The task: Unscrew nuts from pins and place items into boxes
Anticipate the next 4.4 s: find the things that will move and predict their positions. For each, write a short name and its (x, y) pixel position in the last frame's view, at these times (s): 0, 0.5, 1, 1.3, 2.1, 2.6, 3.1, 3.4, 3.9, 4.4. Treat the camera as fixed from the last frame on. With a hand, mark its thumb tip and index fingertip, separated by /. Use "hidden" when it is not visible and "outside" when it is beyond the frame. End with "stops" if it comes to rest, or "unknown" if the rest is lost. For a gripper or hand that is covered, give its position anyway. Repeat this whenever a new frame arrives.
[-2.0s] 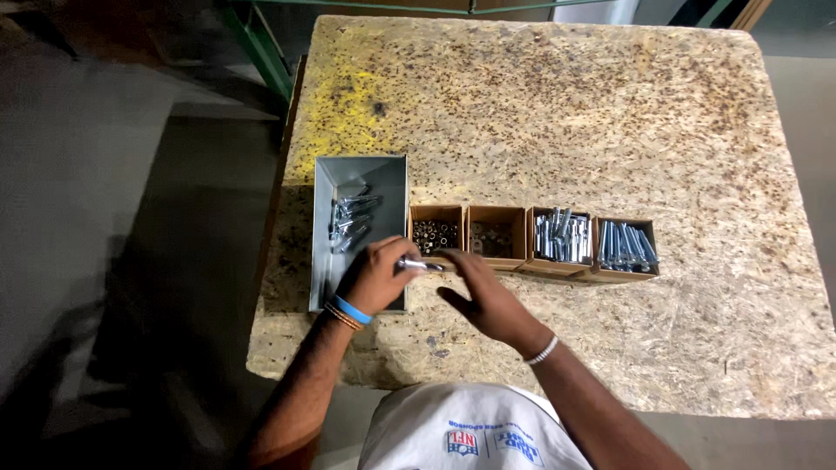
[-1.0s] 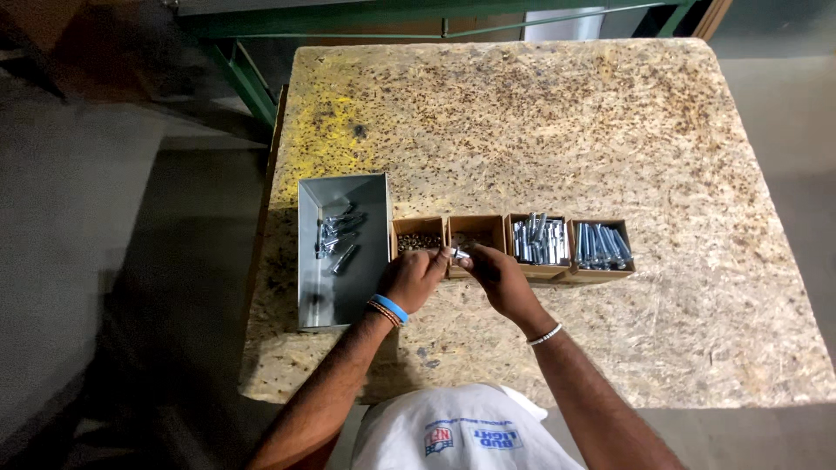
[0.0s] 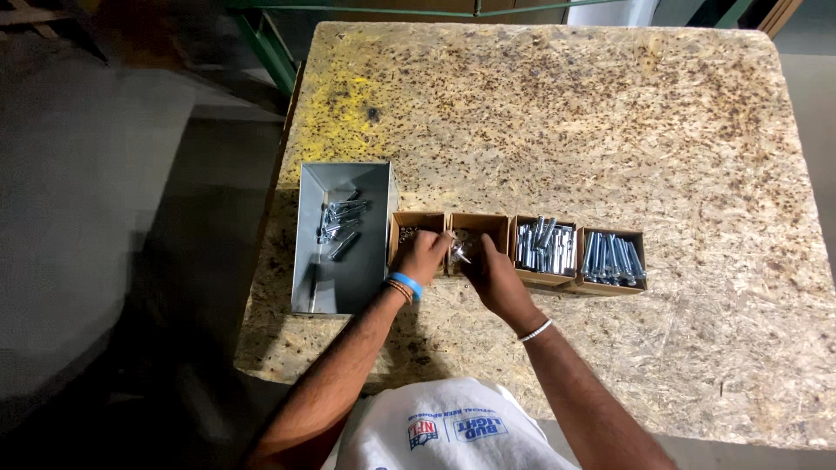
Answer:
steel threaded bolt: (462, 256) (485, 269) (497, 273) (511, 281) (602, 296) (634, 295) (638, 258) hidden hidden hidden
shiny metal sleeve: (462, 256) (483, 268) (492, 270) (501, 271) (546, 256) (562, 247) hidden hidden hidden hidden
steel threaded bolt: (344, 244) (344, 244) (344, 244) (344, 244) (344, 244) (344, 244) (344, 244) (344, 244) (343, 242) (402, 268)
left hand: (449, 233)/(438, 262) (472, 254)/(471, 251) (489, 275)/(491, 254) (495, 256)/(495, 251) (558, 272)/(555, 274) (569, 283)/(569, 279) (457, 252)/(463, 251) (319, 252)/(318, 237) (341, 258)/(335, 241) (403, 273)/(396, 260)
right hand: (460, 269)/(470, 253) (476, 272)/(468, 260) (502, 283)/(492, 274) (506, 285)/(497, 268) (597, 295)/(599, 284) (621, 289)/(636, 287) (626, 259)/(637, 249) (627, 250)/(630, 244) (485, 273)/(488, 266) (405, 295)/(403, 282)

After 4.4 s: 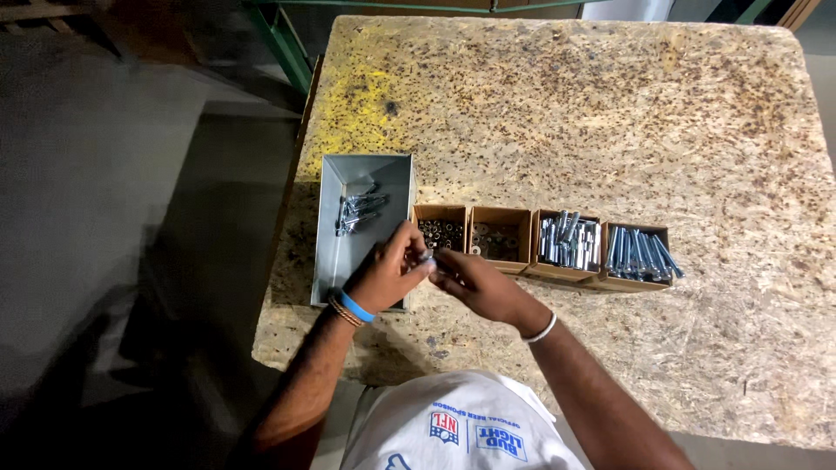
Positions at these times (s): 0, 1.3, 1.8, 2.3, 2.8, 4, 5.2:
steel threaded bolt: (427, 258) (456, 227) (472, 235) (539, 278) (606, 286) (676, 262) (608, 256)
shiny metal sleeve: (426, 257) (453, 228) (466, 232) (528, 272) (540, 234) (534, 241) (549, 243)
left hand: (428, 264)/(421, 251) (444, 216)/(438, 236) (466, 232)/(465, 223) (526, 277)/(531, 260) (536, 240)/(531, 238) (543, 262)/(540, 229) (544, 260)/(551, 239)
right hand: (432, 285)/(429, 273) (453, 235)/(451, 226) (467, 242)/(463, 231) (535, 276)/(520, 268) (608, 302)/(599, 292) (666, 266)/(669, 257) (569, 272)/(573, 241)

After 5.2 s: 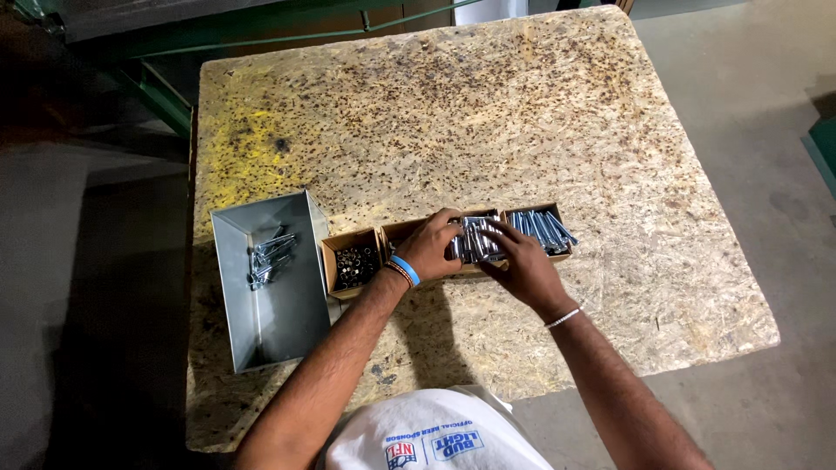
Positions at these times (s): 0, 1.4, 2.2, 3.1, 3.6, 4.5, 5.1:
steel threaded bolt: (507, 242) (579, 237) (559, 220) hidden hidden hidden hidden
steel threaded bolt: hidden hidden hidden (272, 253) (302, 286) (366, 262) (372, 257)
shiny metal sleeve: hidden hidden hidden hidden (302, 286) (366, 262) (370, 256)
left hand: (459, 258)/(460, 236) (467, 214)/(480, 217) (361, 240)/(377, 232) (268, 260)/(266, 255) (307, 292)/(293, 275) (340, 251)/(345, 283) (358, 239)/(351, 267)
right hand: (481, 264)/(477, 235) (576, 249)/(578, 233) (561, 221)/(556, 209) (416, 271)/(416, 263) (372, 307)/(365, 286) (370, 267)/(369, 266) (372, 264)/(368, 255)

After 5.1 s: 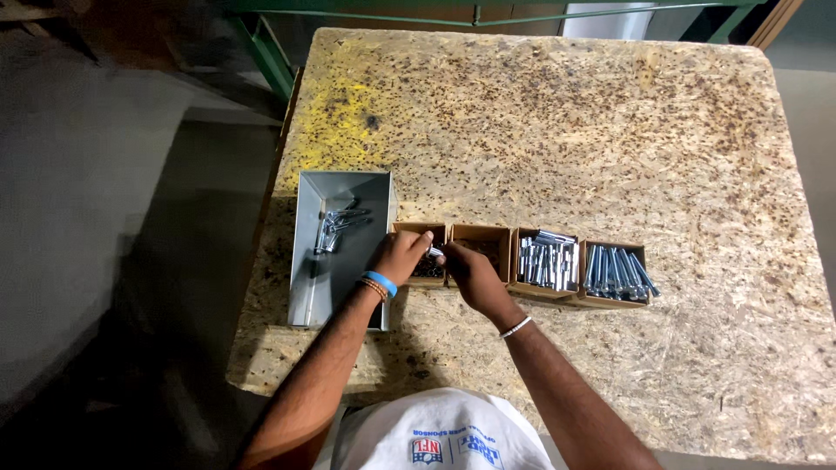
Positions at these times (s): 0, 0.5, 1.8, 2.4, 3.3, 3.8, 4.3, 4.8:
steel threaded bolt: (439, 255) (450, 248) (542, 318) (632, 297) (601, 269) hidden hidden hidden
shiny metal sleeve: (438, 253) (449, 248) (518, 231) (533, 238) hidden hidden hidden hidden
steel threaded bolt: hidden hidden hidden hidden hidden (336, 224) (369, 263) (426, 276)
shiny metal sleeve: hidden hidden hidden hidden hidden hidden (369, 263) (424, 274)
left hand: (429, 233)/(415, 259) (430, 238)/(415, 254) (510, 225)/(513, 217) (518, 235)/(519, 236) (319, 263)/(320, 254) (334, 239)/(330, 233) (364, 268)/(356, 270) (416, 270)/(415, 280)
right hand: (439, 262)/(436, 252) (451, 263)/(451, 250) (532, 324)/(531, 326) (621, 296)/(631, 286) (585, 270)/(590, 261) (465, 303)/(467, 297) (411, 303)/(411, 273) (428, 274)/(426, 285)

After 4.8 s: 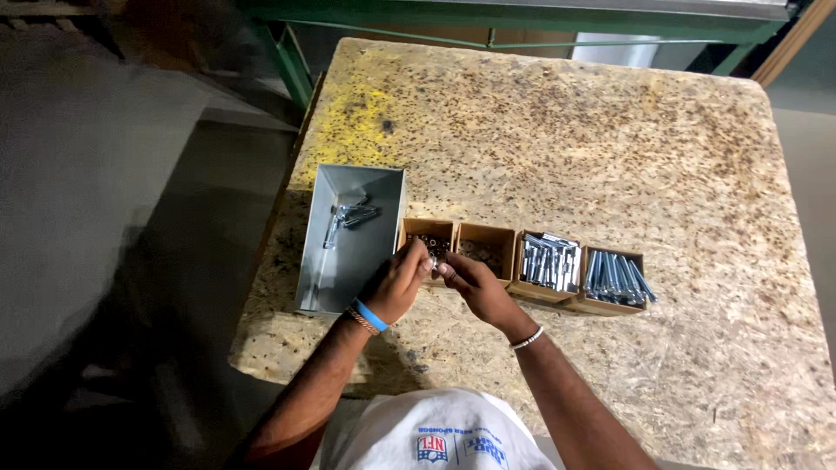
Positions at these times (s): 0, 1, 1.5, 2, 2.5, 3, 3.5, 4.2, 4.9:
steel threaded bolt: (436, 265) (459, 252) (466, 250) (485, 268) (522, 296) (588, 309) (646, 289) (608, 266) hidden
shiny metal sleeve: (435, 264) (458, 251) (466, 250) (484, 267) (515, 289) (545, 241) (545, 242) hidden hidden
left hand: (428, 257)/(426, 268) (456, 238)/(451, 244) (453, 233)/(441, 257) (481, 257)/(478, 255) (517, 295)/(519, 280) (541, 241)/(539, 238) (531, 243)/(535, 238) (385, 236)/(385, 235) (353, 229)/(350, 222)
right hand: (439, 264)/(436, 275) (455, 249)/(451, 248) (462, 265)/(458, 259) (479, 287)/(484, 262) (514, 305)/(511, 291) (585, 328)/(587, 307) (632, 292)/(642, 281) (602, 266)/(603, 261) (501, 285)/(504, 280)

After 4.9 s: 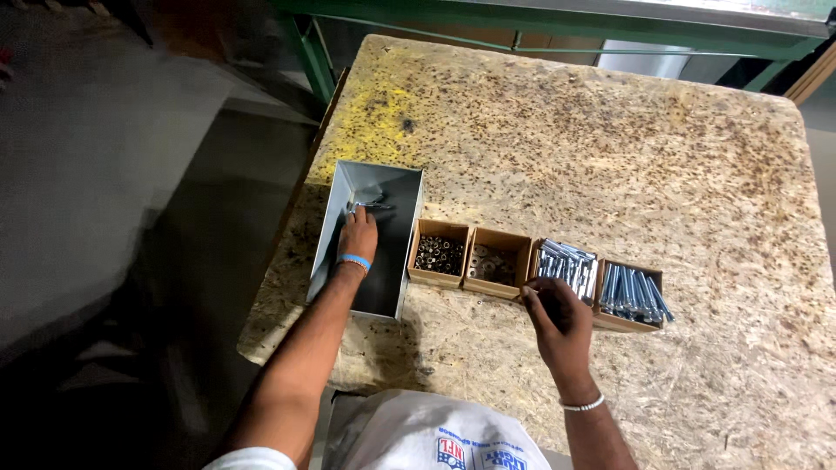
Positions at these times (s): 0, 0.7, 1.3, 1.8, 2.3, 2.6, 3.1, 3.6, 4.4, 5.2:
steel threaded bolt: (364, 211) (433, 261) (462, 254) (459, 250) (458, 251) (460, 246) (464, 244) (525, 286) (665, 338) (667, 315)
shiny metal sleeve: hidden (433, 259) (460, 252) (458, 249) (457, 250) (459, 245) (463, 242) (518, 279) (549, 262) (546, 272)
left hand: (369, 225)/(367, 217) (442, 266)/(430, 256) (452, 239)/(453, 249) (447, 245)/(439, 257) (444, 224)/(434, 257) (445, 224)/(434, 252) (455, 231)/(448, 230) (509, 264)/(517, 250) (553, 280)/(559, 281) (554, 300)/(544, 299)
right hand: (519, 290)/(522, 286) (443, 270)/(431, 280) (461, 254)/(459, 264) (459, 254)/(456, 256) (458, 253)/(455, 254) (462, 250)/(456, 244) (466, 250)/(462, 239) (525, 291)/(518, 270) (653, 341)/(658, 334) (665, 317)/(671, 304)

